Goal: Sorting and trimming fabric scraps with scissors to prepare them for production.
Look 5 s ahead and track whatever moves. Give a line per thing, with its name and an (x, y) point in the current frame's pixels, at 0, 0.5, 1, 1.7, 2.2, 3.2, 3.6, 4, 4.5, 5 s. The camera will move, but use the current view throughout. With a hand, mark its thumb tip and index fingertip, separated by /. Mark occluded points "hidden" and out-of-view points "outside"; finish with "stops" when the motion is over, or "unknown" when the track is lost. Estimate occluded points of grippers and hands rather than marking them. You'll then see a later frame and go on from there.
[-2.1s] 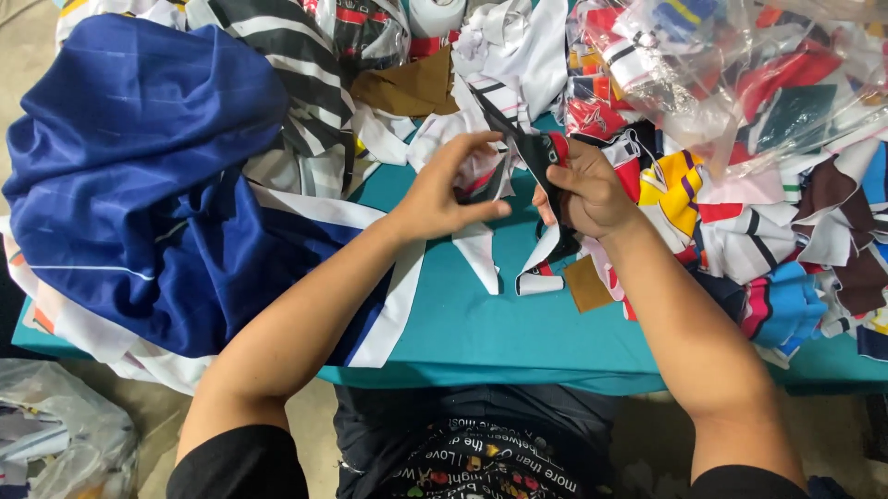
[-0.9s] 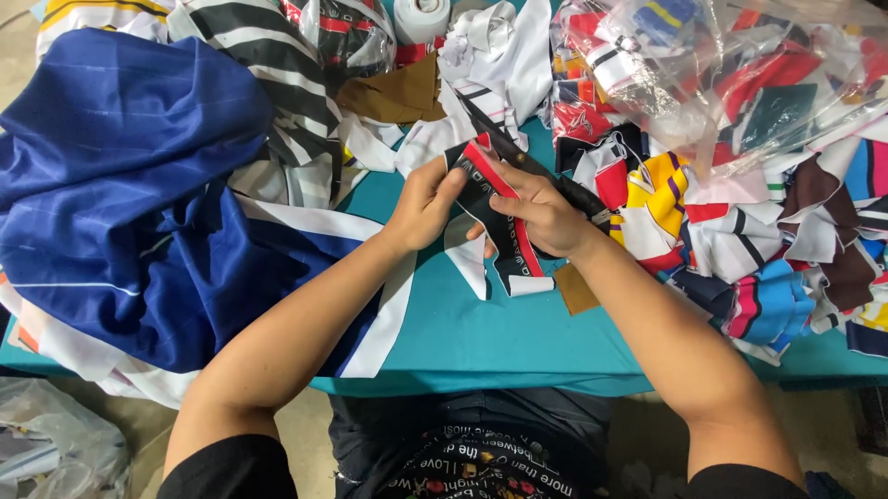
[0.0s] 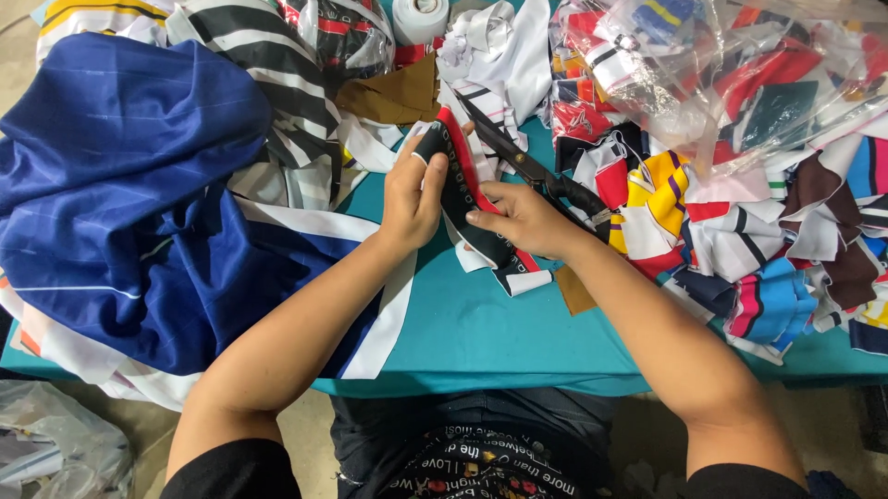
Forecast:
black, red and white patterned fabric strip: (472, 201) (476, 199) (470, 192) (514, 208) (489, 191) (511, 213) (499, 214) (502, 220) (501, 215) (496, 211)
left hand: (438, 157)/(461, 139) (469, 181)/(461, 140) (460, 152)/(444, 129) (487, 203)/(493, 159) (446, 155)/(449, 146) (480, 203)/(503, 181) (480, 199)/(500, 165) (480, 210)/(513, 197) (498, 209)/(505, 208) (498, 204)/(496, 199)
right hand: (473, 215)/(467, 212) (475, 197)/(471, 190) (481, 205)/(479, 214) (511, 165)/(497, 164) (502, 189)/(491, 192) (503, 187)/(500, 195) (501, 190)/(496, 197) (506, 186)/(498, 194) (506, 185)/(492, 186) (583, 238)/(566, 223)

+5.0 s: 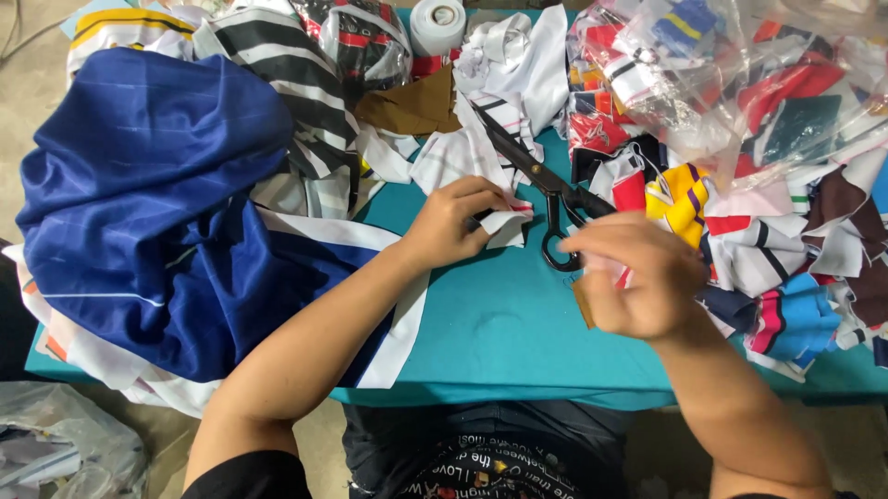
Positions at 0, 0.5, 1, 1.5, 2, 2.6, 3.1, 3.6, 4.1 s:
black, red and white patterned fabric strip: (506, 222) (506, 219) (509, 221) (521, 219) (525, 218) (516, 210) (514, 202) (526, 199) (536, 212)
left hand: (508, 214)/(506, 210) (495, 240)/(515, 227) (514, 244)/(516, 230) (528, 213)/(520, 205) (527, 210)/(518, 205) (522, 196)/(511, 198) (514, 184)/(514, 186) (551, 209)/(541, 209) (546, 218)/(542, 208)
right hand: (595, 251)/(578, 237) (588, 283)/(584, 234) (619, 236)/(620, 205) (648, 221)/(621, 187) (584, 158)/(578, 134) (595, 192)/(572, 148) (557, 201)/(536, 201) (504, 226)/(511, 186) (541, 256)/(542, 232)

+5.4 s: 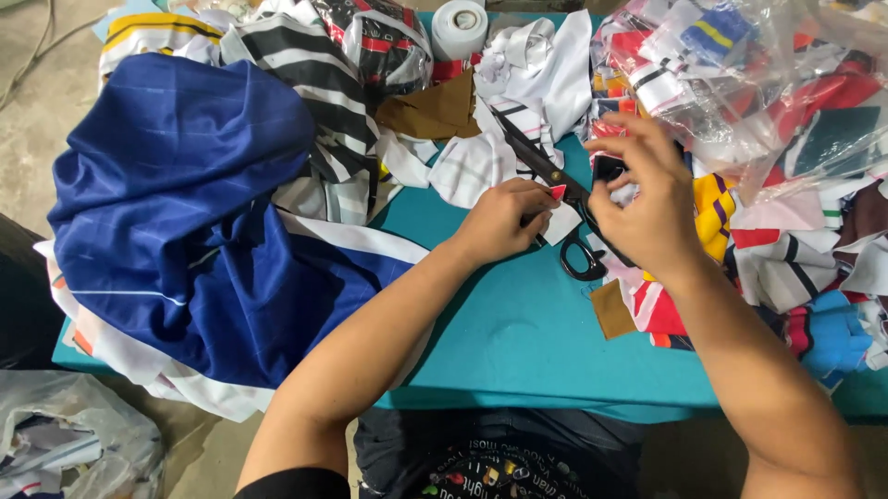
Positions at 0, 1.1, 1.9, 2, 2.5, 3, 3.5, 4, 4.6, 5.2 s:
black, red and white patterned fabric strip: (554, 216) (533, 222) (517, 215) (514, 218) (517, 224) (520, 230) (513, 226) (527, 191) (542, 200) (535, 188)
left hand: (548, 215)/(552, 209) (531, 181)/(536, 204) (543, 167)/(538, 207) (539, 175)/(531, 212) (547, 187)/(533, 224) (554, 196)/(531, 234) (555, 162)/(555, 190) (539, 141)/(532, 171) (551, 155)/(546, 184) (528, 144)/(534, 178)
right hand: (600, 181)/(585, 145) (539, 229)/(519, 169) (488, 260)/(510, 192) (473, 263)/(507, 181) (504, 272)/(523, 211) (483, 277)/(521, 216) (504, 253)/(518, 180) (513, 225)/(523, 196) (497, 250)/(510, 257) (496, 245)/(516, 220)

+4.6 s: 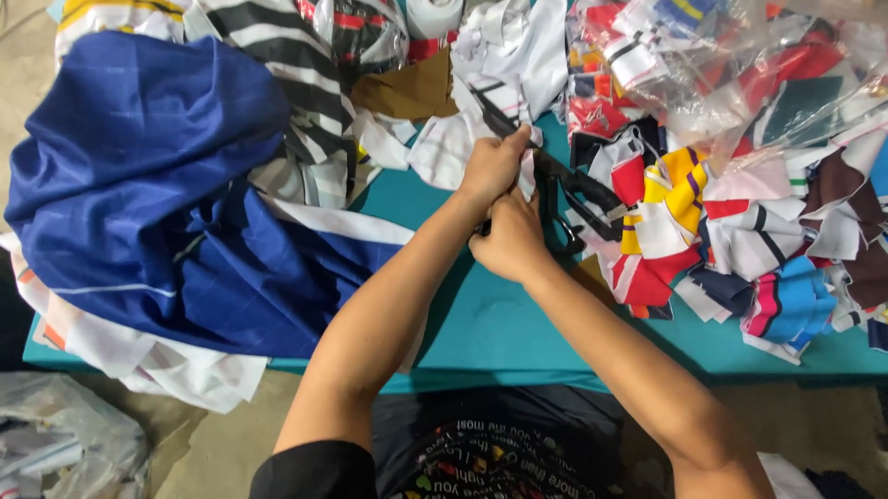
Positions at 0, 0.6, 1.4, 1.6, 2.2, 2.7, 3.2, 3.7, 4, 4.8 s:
black, red and white patterned fabric strip: (522, 177) (515, 165) (520, 165) (498, 200) (495, 207) (487, 196) (496, 191) (498, 196) (500, 199) (503, 202)
left hand: (530, 132)/(526, 162) (507, 121)/(514, 156) (515, 121)/(517, 157) (517, 121)/(515, 161) (520, 124)/(513, 149) (475, 91)/(499, 93) (446, 129)/(464, 125) (480, 141)/(487, 124) (524, 178)/(514, 147) (504, 175)/(498, 165)
right hand: (479, 228)/(492, 234) (478, 223)/(497, 197) (487, 226)/(500, 200) (505, 233)/(505, 190) (528, 134)/(540, 125) (486, 212)/(519, 171) (542, 140)/(534, 142) (536, 179)/(517, 156) (534, 160)/(520, 154) (572, 91)/(575, 66)

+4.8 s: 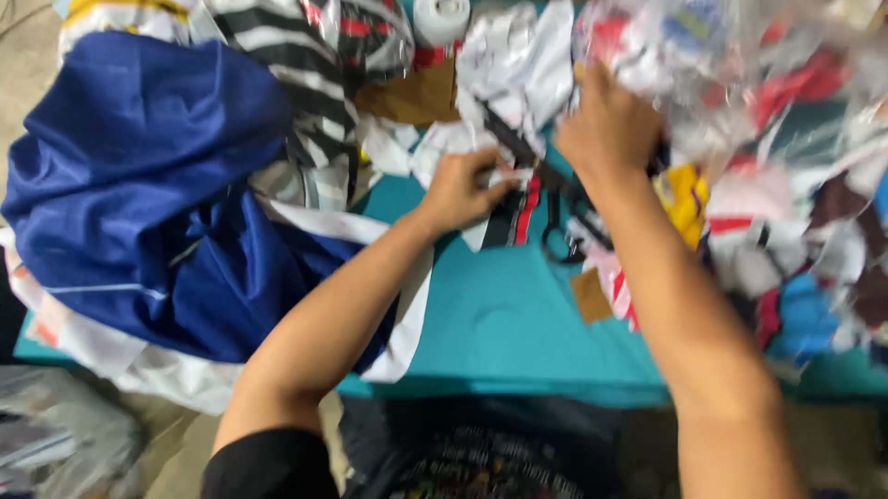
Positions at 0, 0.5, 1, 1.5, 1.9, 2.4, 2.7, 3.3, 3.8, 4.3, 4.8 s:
black, red and white patterned fabric strip: (509, 211) (506, 206) (505, 212) (507, 210) (505, 208) (506, 204) (506, 207) (507, 204) (507, 201) (505, 204) (495, 176)
left hand: (510, 184)/(505, 174) (507, 169)/(507, 177) (512, 162)/(506, 182) (524, 188)/(525, 167) (498, 159)/(513, 145) (495, 140)/(503, 166) (522, 165)/(524, 175) (512, 179)/(516, 184) (519, 151)/(514, 175) (523, 166)/(524, 161) (506, 100)/(497, 122)
right hand: (582, 101)/(586, 76) (576, 168)/(563, 171) (521, 184)/(521, 162) (543, 165)/(543, 161) (527, 192)/(520, 176) (529, 163)/(523, 163) (527, 163)/(530, 161) (535, 160)/(538, 165) (527, 164)/(536, 148) (521, 174)/(527, 185) (508, 185)/(524, 141)

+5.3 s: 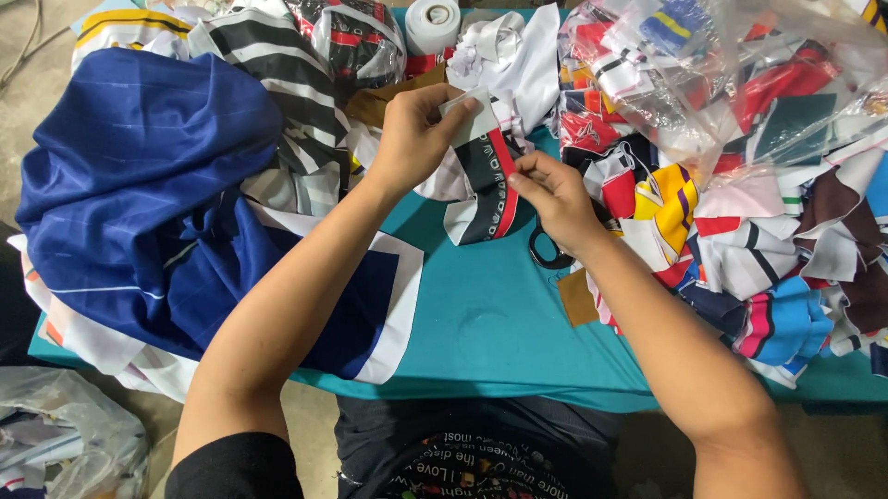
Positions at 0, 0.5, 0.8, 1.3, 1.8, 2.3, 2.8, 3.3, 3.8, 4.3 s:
black, red and white patterned fabric strip: (486, 169) (484, 166) (466, 173) (516, 192) (535, 197) (530, 197) (483, 203) (463, 201) (455, 200) (472, 195)
left hand: (475, 101)/(476, 113) (434, 87)/(418, 134) (367, 87)/(383, 113) (407, 136)/(410, 152) (429, 159)/(437, 168) (428, 163)/(428, 177) (437, 168)/(446, 177) (439, 169)/(445, 180) (433, 166)/(440, 176) (470, 180)/(474, 182)
right hand: (512, 179)/(508, 178) (509, 221)/(497, 227) (542, 242)/(530, 243) (613, 218)/(620, 198) (636, 199)/(640, 194) (628, 189)/(635, 183) (503, 165)/(510, 160) (458, 172)/(457, 172) (447, 179)/(447, 177) (464, 209)/(462, 175)

